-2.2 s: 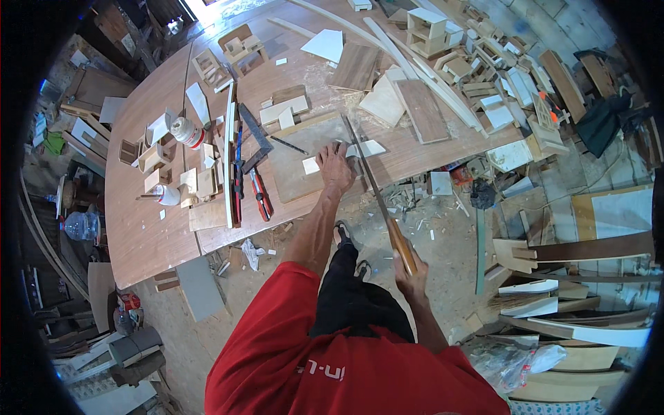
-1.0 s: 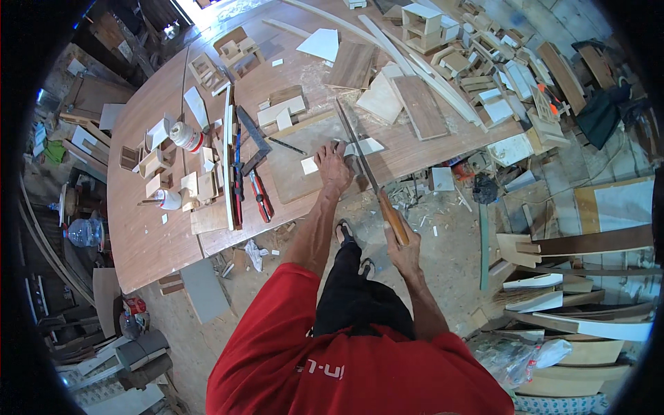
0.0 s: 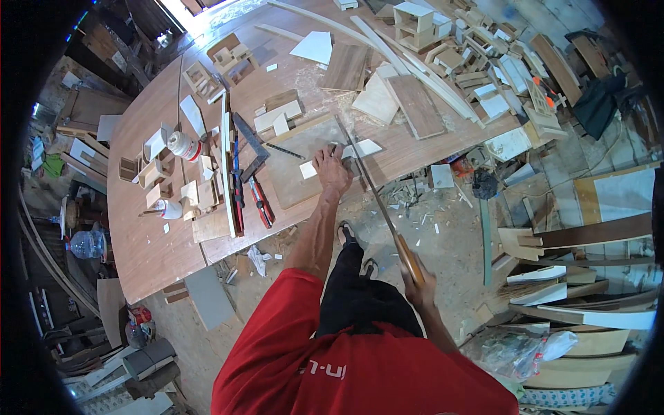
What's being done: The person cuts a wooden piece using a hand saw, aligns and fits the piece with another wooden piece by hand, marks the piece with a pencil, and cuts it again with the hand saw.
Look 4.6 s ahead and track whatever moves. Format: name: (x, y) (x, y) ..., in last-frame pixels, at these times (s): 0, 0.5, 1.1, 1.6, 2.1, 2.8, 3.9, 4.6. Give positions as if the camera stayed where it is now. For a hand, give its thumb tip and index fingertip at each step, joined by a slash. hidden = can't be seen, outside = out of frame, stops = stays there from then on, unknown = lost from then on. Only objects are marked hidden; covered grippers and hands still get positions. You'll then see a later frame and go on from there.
hand saw with wooden handle: (386, 216) (389, 224) (389, 218) (386, 210) (385, 209) (380, 201) (381, 211) (385, 214)
right hand: (404, 264)/(411, 246) (406, 274)/(413, 257) (404, 268)/(410, 251) (400, 258)/(407, 240) (401, 261)/(407, 243) (394, 248)/(402, 229) (396, 262)/(406, 245) (398, 267)/(406, 250)

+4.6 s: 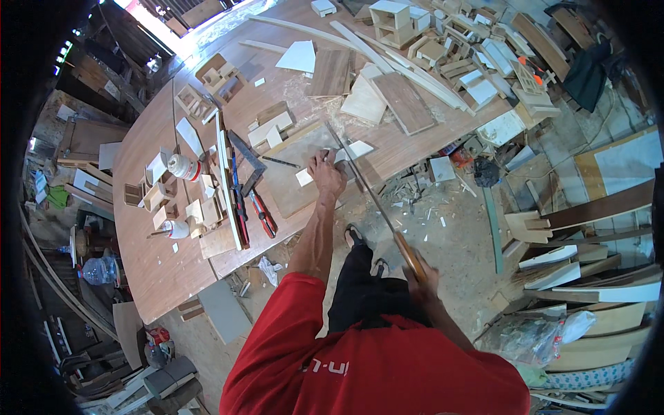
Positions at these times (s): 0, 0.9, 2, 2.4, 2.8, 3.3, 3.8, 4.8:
hand saw with wooden handle: (383, 213) (384, 217) (383, 217) (369, 190) (373, 190) (378, 207) (382, 217) (378, 213)
right hand: (402, 263)/(409, 246) (403, 265)/(410, 245) (403, 268)/(411, 249) (388, 234)/(395, 217) (390, 238)/(397, 221) (394, 252)/(403, 233) (402, 267)/(408, 249) (398, 260)/(402, 243)

